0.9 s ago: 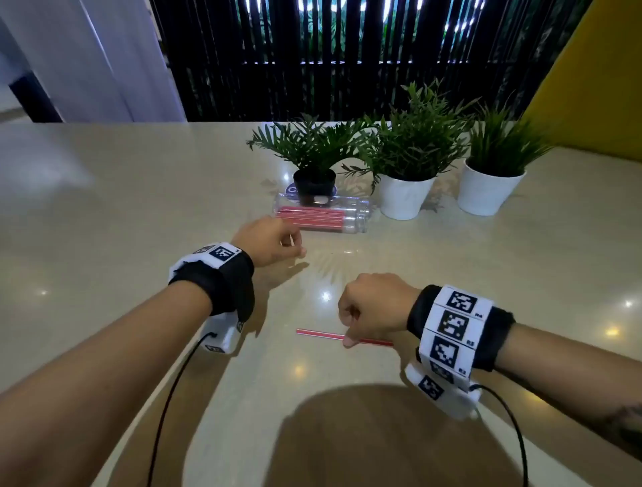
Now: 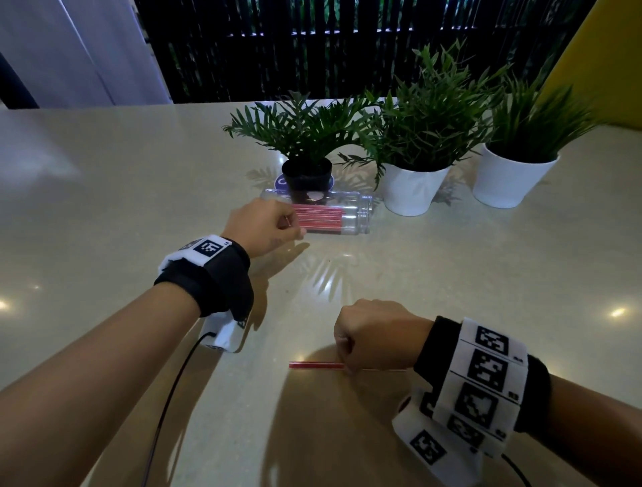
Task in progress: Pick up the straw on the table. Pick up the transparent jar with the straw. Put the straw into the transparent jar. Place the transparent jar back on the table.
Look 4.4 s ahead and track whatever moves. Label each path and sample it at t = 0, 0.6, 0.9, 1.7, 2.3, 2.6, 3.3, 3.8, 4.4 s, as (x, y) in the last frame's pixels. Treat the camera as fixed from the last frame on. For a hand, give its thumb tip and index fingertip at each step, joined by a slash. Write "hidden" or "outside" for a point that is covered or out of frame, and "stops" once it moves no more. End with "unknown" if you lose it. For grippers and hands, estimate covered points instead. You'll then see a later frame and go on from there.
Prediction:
red and white striped straw: (347, 367) (397, 269) (413, 268) (448, 182) (410, 53) (388, 84) hidden hidden hidden
transparent jar of red straws: (319, 216) (322, 214) (325, 217) (337, 207) (350, 215) (354, 215) (350, 206) (381, 197) (367, 178)
left hand: (306, 228)/(294, 228) (305, 223)/(301, 182) (315, 237)/(311, 183) (363, 239)/(330, 191) (373, 242)/(345, 191) (378, 241)/(348, 190) (372, 222)/(345, 177) (386, 210)/(372, 172) (370, 184)/(352, 151)
right hand: (343, 362)/(346, 355) (394, 266)/(379, 257) (401, 268)/(388, 257) (438, 185)/(442, 183) (393, 69)/(408, 40) (380, 95)/(375, 85) (430, 117)/(429, 109) (379, 196)/(399, 158) (369, 183)/(381, 152)

